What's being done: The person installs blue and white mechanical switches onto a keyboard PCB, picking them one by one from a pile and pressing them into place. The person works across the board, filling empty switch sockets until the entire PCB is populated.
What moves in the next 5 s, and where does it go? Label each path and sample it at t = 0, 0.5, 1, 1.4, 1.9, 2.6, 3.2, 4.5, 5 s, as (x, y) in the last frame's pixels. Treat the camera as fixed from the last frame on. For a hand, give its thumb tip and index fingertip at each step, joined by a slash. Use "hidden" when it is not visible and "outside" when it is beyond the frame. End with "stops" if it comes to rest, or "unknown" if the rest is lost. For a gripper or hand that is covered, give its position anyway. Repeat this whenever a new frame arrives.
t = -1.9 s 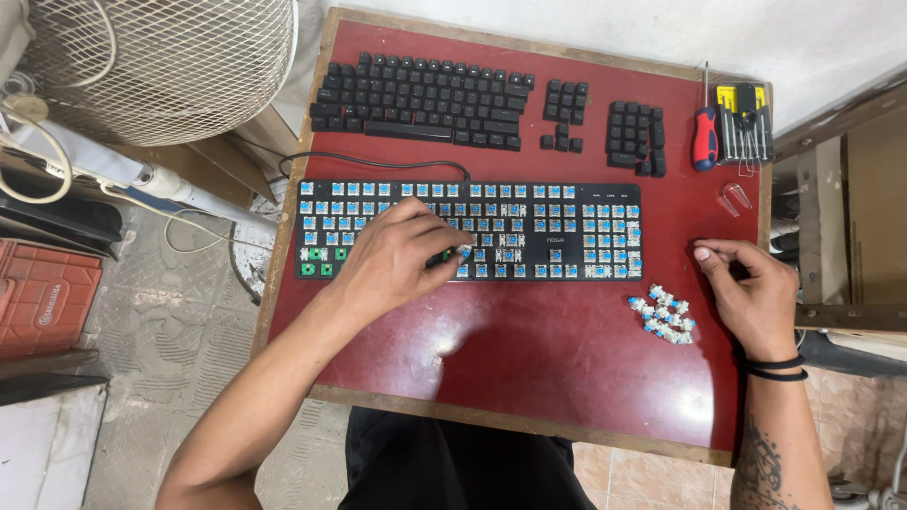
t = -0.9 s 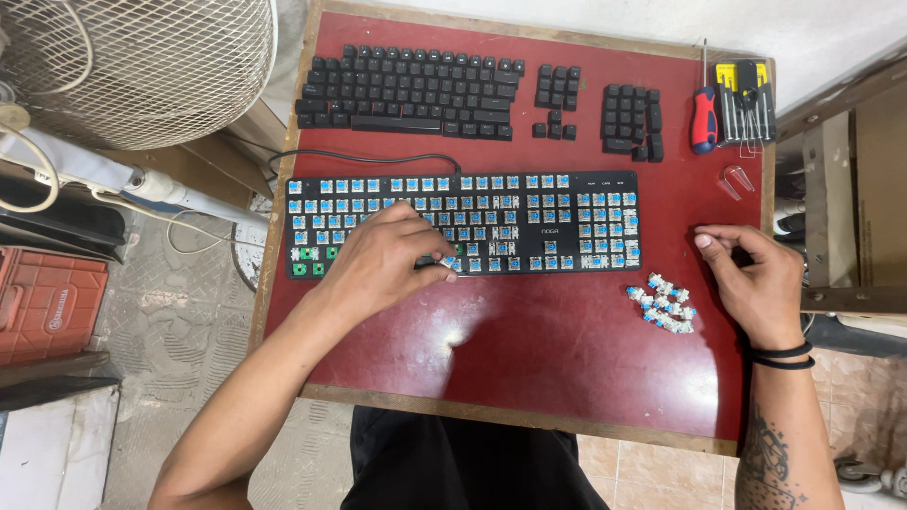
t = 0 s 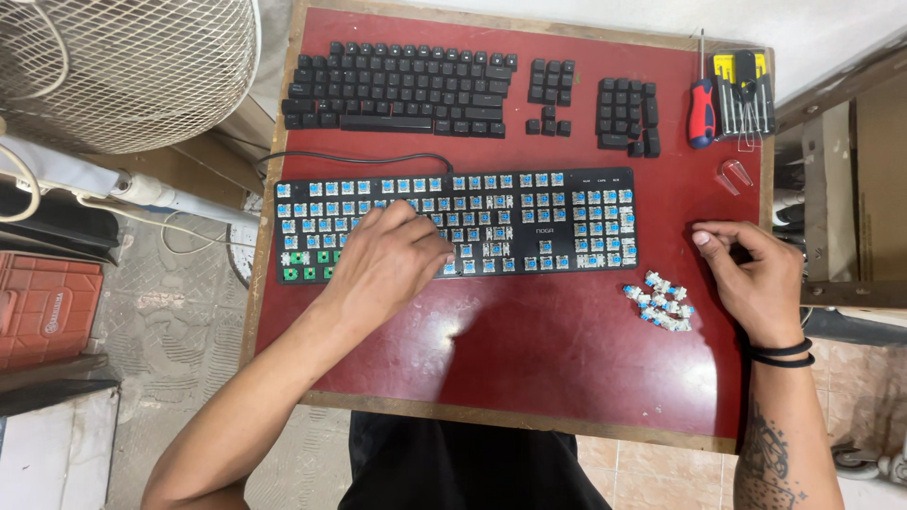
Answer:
blue and white switch: (449, 268) (439, 263) (429, 258) stops
blue and white switch: (632, 292) (632, 292) (632, 292) (625, 282) (564, 275) (486, 264) (463, 297) (431, 259) hidden
left hand: (449, 256)/(441, 255) (505, 267)/(494, 263) (631, 296)/(639, 273) (632, 283)/(620, 274) (573, 274)/(562, 266) (489, 274)/(483, 256) (472, 321)/(448, 288) (435, 263)/(432, 249) (434, 255)/(427, 253)

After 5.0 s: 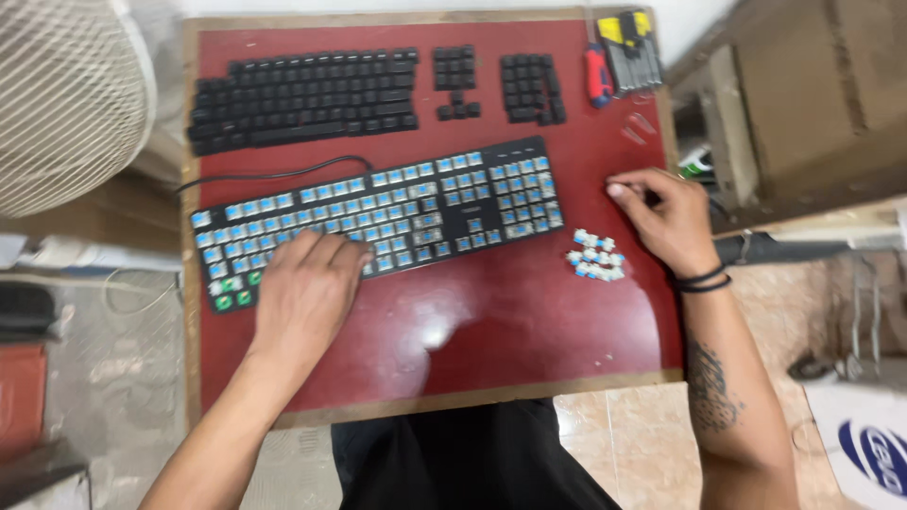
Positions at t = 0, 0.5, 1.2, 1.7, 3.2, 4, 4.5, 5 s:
blue and white switch: (575, 256) (575, 256) (574, 257) (567, 262) (345, 257) (340, 258) stops
left hand: (365, 258)/(360, 257) (363, 254)/(355, 253) (562, 273)/(574, 242) (577, 271)/(569, 251) (337, 260)/(342, 249) (338, 259)/(339, 256) (474, 274)/(472, 259) (568, 251)/(582, 214)

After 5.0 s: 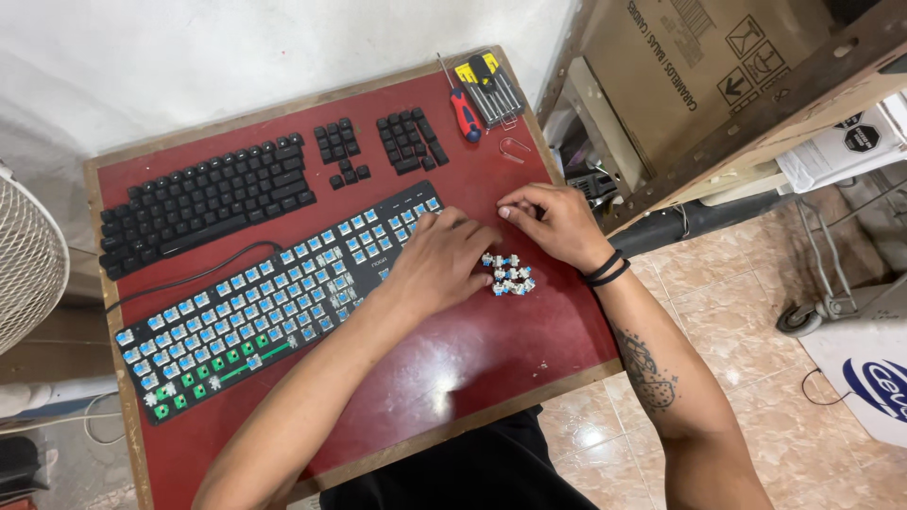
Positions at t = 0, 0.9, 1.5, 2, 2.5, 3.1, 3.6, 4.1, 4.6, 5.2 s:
blue and white switch: (488, 259) (392, 290) (249, 340) (254, 350) (258, 347) (261, 345) (252, 343) stops
blue and white switch: hidden hidden hidden hidden hidden hidden (497, 276) (494, 273) (477, 275) (400, 340)
left hand: (487, 281)/(489, 245) (403, 305)/(390, 285) (247, 356)/(241, 336) (248, 357)/(246, 351) (255, 353)/(253, 349) (242, 352)/(245, 359) (382, 331)/(382, 324) (482, 257)/(489, 261) (480, 275)/(473, 267) (409, 356)/(395, 342)

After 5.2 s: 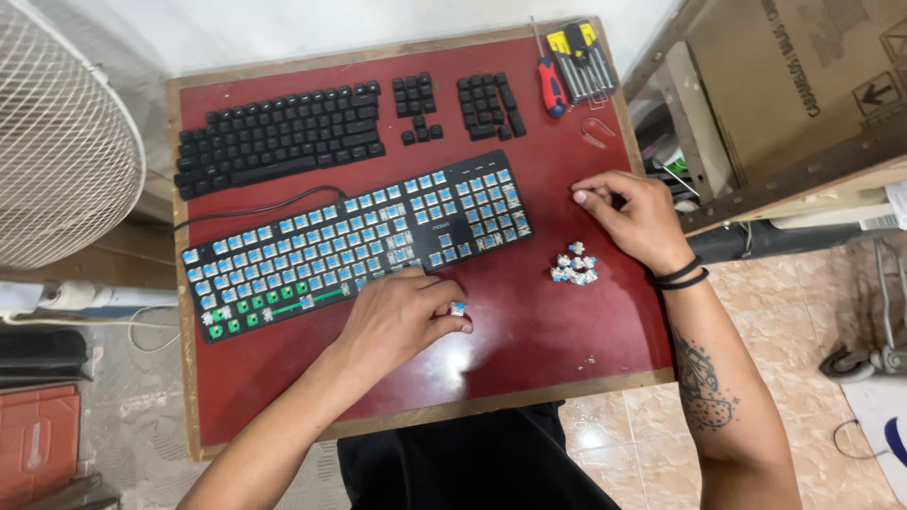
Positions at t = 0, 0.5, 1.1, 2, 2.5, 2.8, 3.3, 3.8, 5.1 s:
blue and white switch: (458, 307) (305, 295) (301, 288) stops
blue and white switch: (577, 248) (577, 248) (577, 248) (577, 248) (577, 248) (577, 248) (577, 248) (577, 248) (419, 248)
left hand: (465, 324)/(453, 308) (302, 306)/(303, 289) (296, 296)/(289, 289) (292, 293)/(291, 289) (266, 314)/(287, 292) (264, 310)/(279, 290) (302, 304)/(318, 294) (526, 271)/(541, 271) (419, 257)/(418, 252)

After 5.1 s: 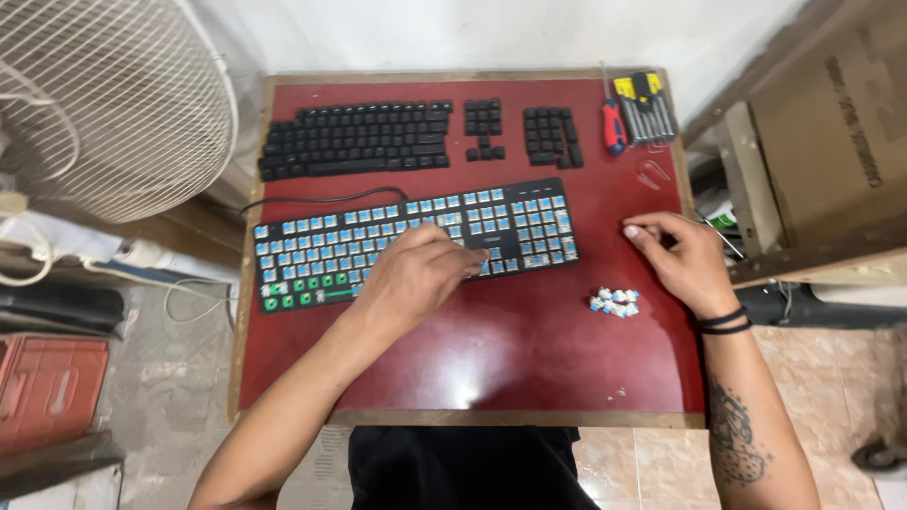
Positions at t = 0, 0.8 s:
blue and white switch: (482, 258) (335, 283)
left hand: (481, 266)/(480, 262) (332, 295)/(332, 280)

